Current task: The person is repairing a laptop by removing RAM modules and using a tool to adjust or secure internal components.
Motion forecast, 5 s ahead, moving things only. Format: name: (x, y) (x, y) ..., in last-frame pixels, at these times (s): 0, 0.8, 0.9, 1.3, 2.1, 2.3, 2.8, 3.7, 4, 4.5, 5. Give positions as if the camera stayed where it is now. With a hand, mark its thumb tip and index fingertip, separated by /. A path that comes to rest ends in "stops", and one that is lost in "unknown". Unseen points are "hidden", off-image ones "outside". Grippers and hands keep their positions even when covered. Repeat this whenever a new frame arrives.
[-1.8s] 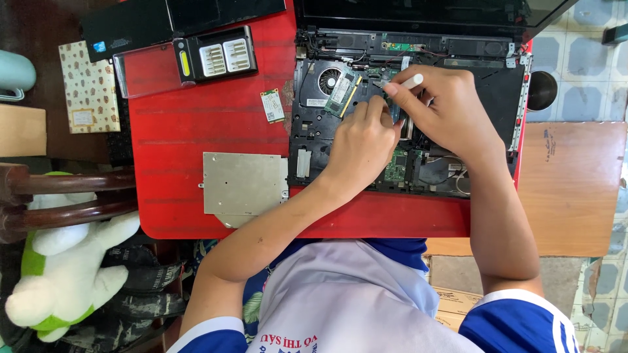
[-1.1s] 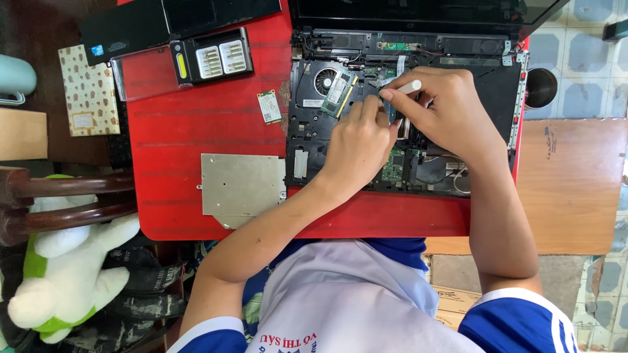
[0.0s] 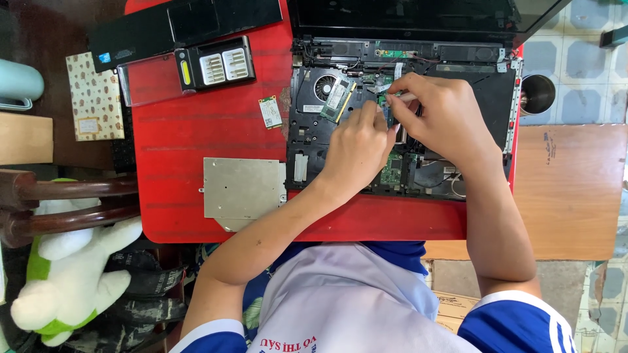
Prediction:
white precision screwdriver: (404, 97) (407, 97) (408, 95) (446, 69) (424, 78) (420, 84) (416, 88) (407, 91) (404, 91) (407, 92) (402, 93)
green RAM module with white label: (338, 99) (338, 99) (338, 99) (338, 99) (344, 95) (344, 93) (346, 94) (375, 128) stops
left hand: (393, 127)/(376, 119) (388, 126)/(377, 116) (391, 126)/(375, 116) (399, 131)/(374, 141) (361, 97)/(335, 89) (360, 102)/(335, 73) (349, 104)/(338, 73) (371, 123)/(368, 93) (369, 123)/(369, 89) (371, 124)/(370, 91) (374, 122)/(373, 91)
right hand: (392, 95)/(391, 92) (396, 95)/(392, 92) (396, 95)/(393, 92) (435, 59)/(434, 56) (409, 70)/(412, 73) (403, 79)/(403, 76) (401, 83)/(401, 79) (395, 86)/(390, 83) (393, 85)/(388, 83) stops

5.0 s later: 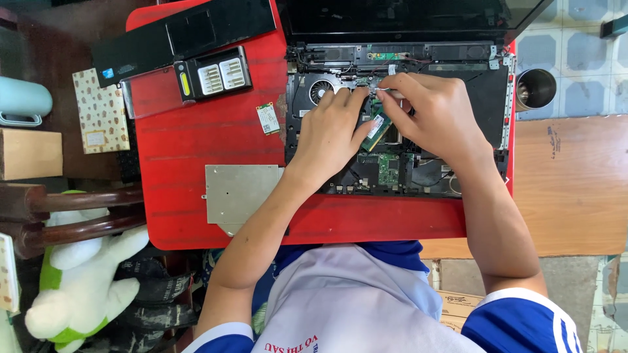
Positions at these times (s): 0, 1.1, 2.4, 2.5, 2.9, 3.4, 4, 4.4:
white precision screwdriver: (394, 94) (398, 92) (403, 94) (405, 93) (413, 91) (414, 90) (419, 90) (421, 89)
left hand: (369, 123)/(366, 93) (370, 124)/(370, 105) (371, 104)/(371, 99) (375, 102)/(372, 101) (381, 103)/(373, 105) stops
right hand: (383, 91)/(378, 89) (389, 89)/(383, 85) (391, 88)/(383, 86) (392, 88)/(386, 87) (402, 81)/(400, 86) (402, 79)/(402, 82) stops

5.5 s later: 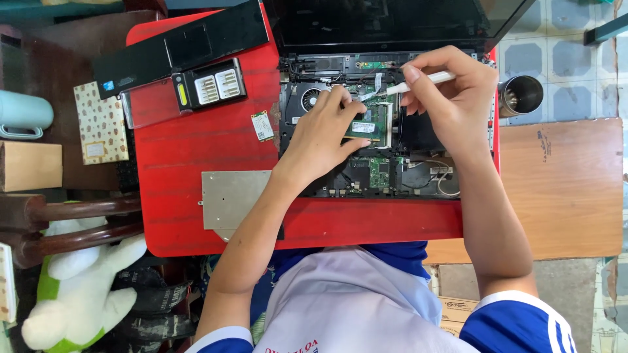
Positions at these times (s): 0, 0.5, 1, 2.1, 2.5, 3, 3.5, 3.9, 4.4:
white precision screwdriver: (417, 83) (416, 84) (409, 85) (405, 91) (415, 80) (417, 80) (455, 57) (445, 59) (438, 65)
green RAM module with white label: (363, 128) (364, 126) (357, 111) (331, 92) (344, 99) (340, 90) (361, 110) (369, 123) (378, 123)
left hand: (367, 142)/(360, 109) (364, 133)/(364, 116) (360, 110)/(357, 111) (332, 84)/(333, 87) (338, 88)/(345, 98) (337, 86)/(340, 87) (361, 109)/(358, 114) (369, 120)/(364, 113) (374, 125)/(372, 94)
right hand: (407, 66)/(406, 75) (403, 68)/(403, 74) (396, 70)/(398, 75) (389, 83)/(387, 79) (405, 67)/(403, 65) (404, 67)/(405, 64) (450, 39)/(449, 42) (438, 43)/(437, 44) (431, 48)/(430, 49)

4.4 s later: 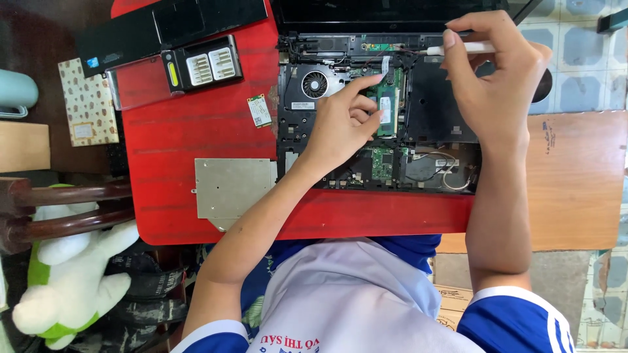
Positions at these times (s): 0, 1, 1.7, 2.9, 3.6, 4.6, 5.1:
white precision screwdriver: (459, 49) (425, 62) (420, 63) (424, 66) stops
left hand: (382, 113)/(382, 79) (383, 111)/(385, 82) (381, 126)/(387, 81) (375, 139)/(381, 84) (381, 125)/(384, 85) (382, 121)/(378, 93) (380, 121)/(375, 93)
right hand: (452, 30)/(451, 31) (414, 48)/(413, 53) (407, 53)/(406, 57) (414, 56)/(412, 56) (410, 60)/(406, 59) (412, 59)/(410, 58) (413, 59)/(412, 58)

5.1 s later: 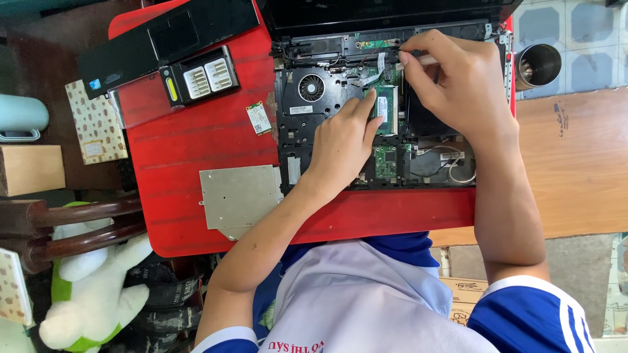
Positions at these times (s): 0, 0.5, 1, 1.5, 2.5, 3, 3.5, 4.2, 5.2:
left hand: (380, 117)/(373, 90) (384, 122)/(368, 132) (379, 117)/(367, 125) (379, 115)/(370, 115) (379, 115)/(371, 117) (377, 104)/(367, 118) (380, 105)/(366, 121) (376, 104)/(365, 118) (379, 105)/(368, 111)
right hand: (408, 53)/(407, 52) (403, 55)/(403, 55) (409, 51)/(408, 54) (406, 55)/(406, 57) (407, 52)/(408, 54) (415, 50)/(415, 50) (412, 53)/(413, 55) (408, 54)/(407, 55) (403, 69)/(402, 70)

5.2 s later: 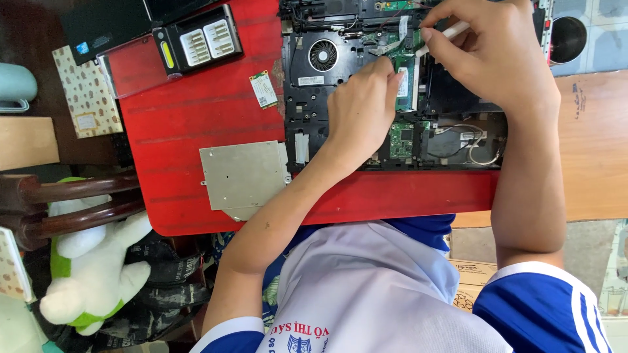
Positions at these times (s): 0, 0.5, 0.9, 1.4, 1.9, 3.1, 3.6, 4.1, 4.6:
white precision screwdriver: (443, 37) (455, 48) (458, 50) (450, 52) (447, 53) (461, 48) (456, 48) stops
right hand: (430, 32)/(429, 33) (436, 57)/(435, 53) (446, 61)/(445, 54) (435, 57)/(440, 57) (434, 60)/(440, 56) (451, 52)/(454, 50) (445, 53)/(450, 52) stops

